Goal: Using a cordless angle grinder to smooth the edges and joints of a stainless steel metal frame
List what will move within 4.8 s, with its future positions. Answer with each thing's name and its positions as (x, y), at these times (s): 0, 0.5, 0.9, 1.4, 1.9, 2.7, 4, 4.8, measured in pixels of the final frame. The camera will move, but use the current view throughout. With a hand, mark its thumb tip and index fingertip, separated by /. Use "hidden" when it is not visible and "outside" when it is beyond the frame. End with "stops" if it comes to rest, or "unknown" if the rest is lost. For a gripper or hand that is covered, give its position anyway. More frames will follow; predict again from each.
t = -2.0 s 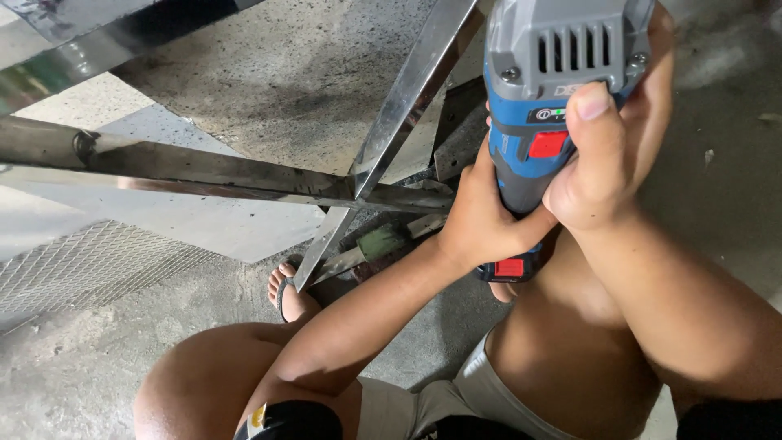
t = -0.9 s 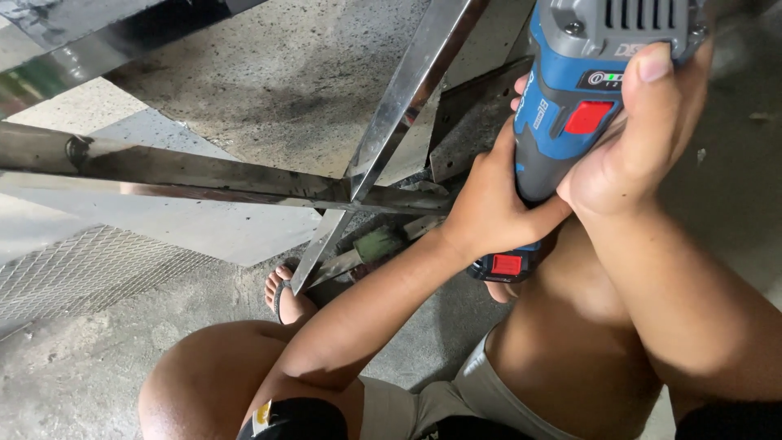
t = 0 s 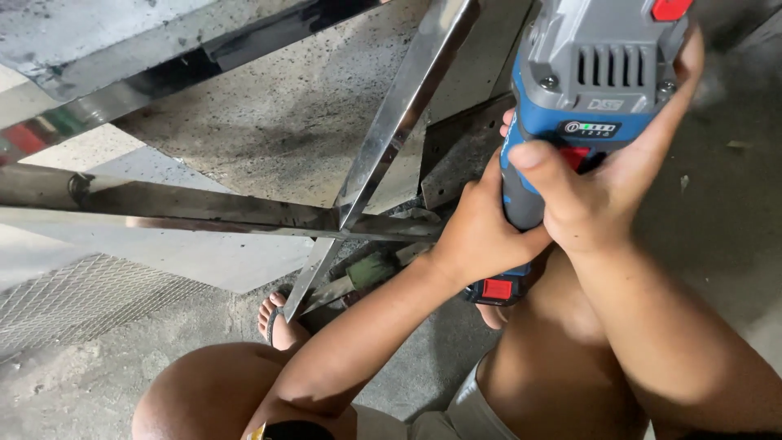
blue and grey cordless angle grinder: (586, 127) (572, 128) (556, 133) (562, 127) (553, 129) (546, 133) (544, 129) (534, 133)
left hand: (546, 227)/(525, 147) (551, 222)/(527, 152) (546, 220)/(527, 160) (548, 222)/(522, 152) (543, 218)/(520, 154) (537, 220)/(515, 156) stops
right hand: (518, 150)/(671, 19) (511, 138)/(668, 14) (496, 145)/(649, 7) (497, 134)/(656, 9) (490, 143)/(638, 10) (482, 145)/(626, 11) (476, 139)/(631, 15) (469, 145)/(615, 18)

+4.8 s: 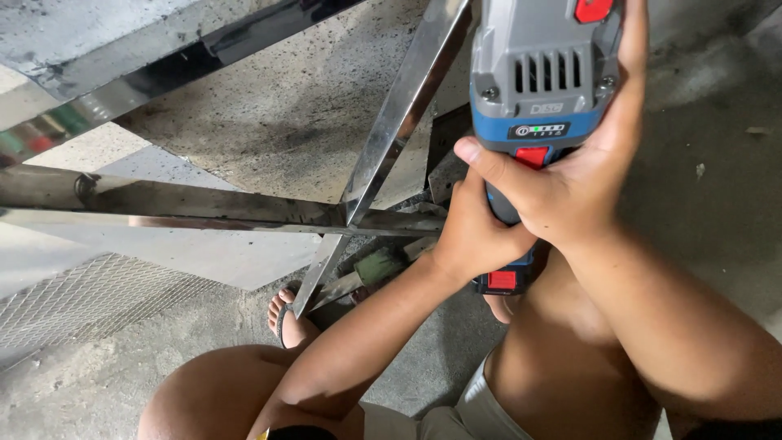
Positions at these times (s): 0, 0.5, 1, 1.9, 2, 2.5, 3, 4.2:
blue and grey cordless angle grinder: (539, 130) (560, 110) (538, 125) (547, 118) (556, 113) (555, 113) (551, 120) (561, 113)
right hand: (471, 143)/(624, 7) (487, 121)/outside (467, 147)/outside (477, 138)/outside (483, 131)/outside (485, 128)/outside (480, 139)/(620, 4) (488, 132)/outside

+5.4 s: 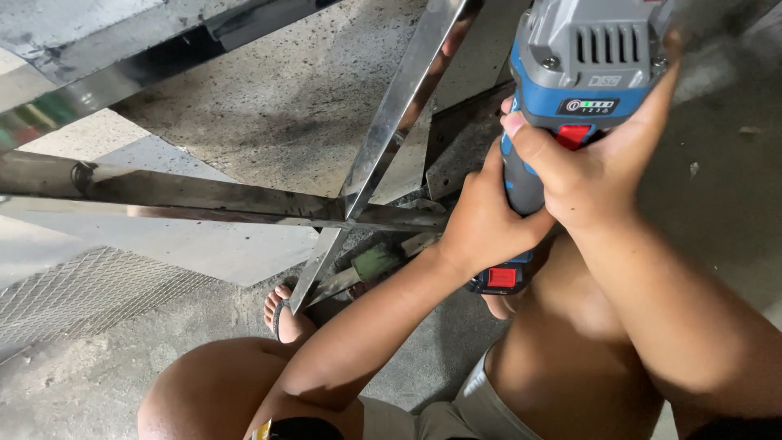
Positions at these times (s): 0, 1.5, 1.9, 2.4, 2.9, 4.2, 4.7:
blue and grey cordless angle grinder: (584, 108) (565, 116) (578, 114) (596, 71) (601, 67) (569, 82) (552, 81)
left hand: (550, 207)/(522, 143) (547, 212)/(522, 141) (556, 210)/(524, 141) (557, 189)/(521, 143) (557, 172)/(536, 117) (550, 178)/(541, 111) (539, 174)/(534, 112)
right hand: (524, 121)/(640, 21) (513, 127)/(614, 23) (521, 124)/(630, 20) (547, 79)/outside (537, 65)/outside (493, 84)/outside (479, 81)/outside

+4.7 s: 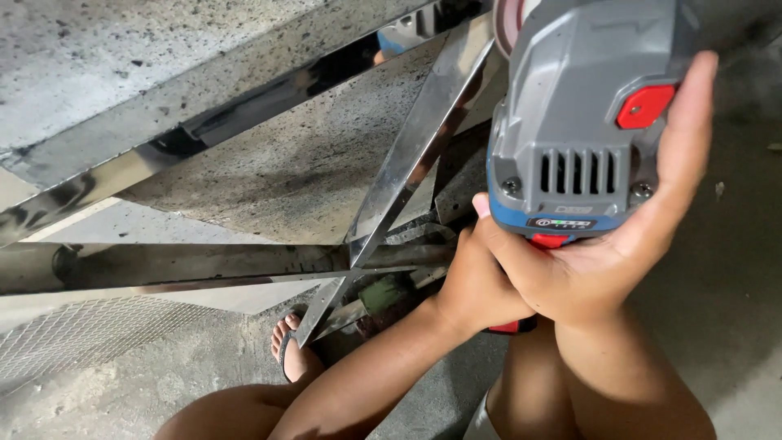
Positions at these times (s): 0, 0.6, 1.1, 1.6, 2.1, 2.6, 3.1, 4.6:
blue and grey cordless angle grinder: (567, 196) (580, 185) (544, 195) (568, 181) (571, 183) (590, 172) (574, 176) (588, 187)
left hand: (553, 275)/(546, 209) (547, 270)/(528, 195) (543, 266)/(539, 212) (541, 267)/(526, 196) (540, 262)/(528, 194) (547, 263)/(529, 183) (543, 260)/(527, 189) (555, 273)/(530, 197)
right hand: (484, 199)/(698, 87) (501, 187)/(718, 83) (470, 202)/(653, 80) (491, 181)/(697, 69) (487, 182)/(695, 65) (501, 175)/(703, 79) (504, 194)/(584, 165) (512, 181)/(723, 80)

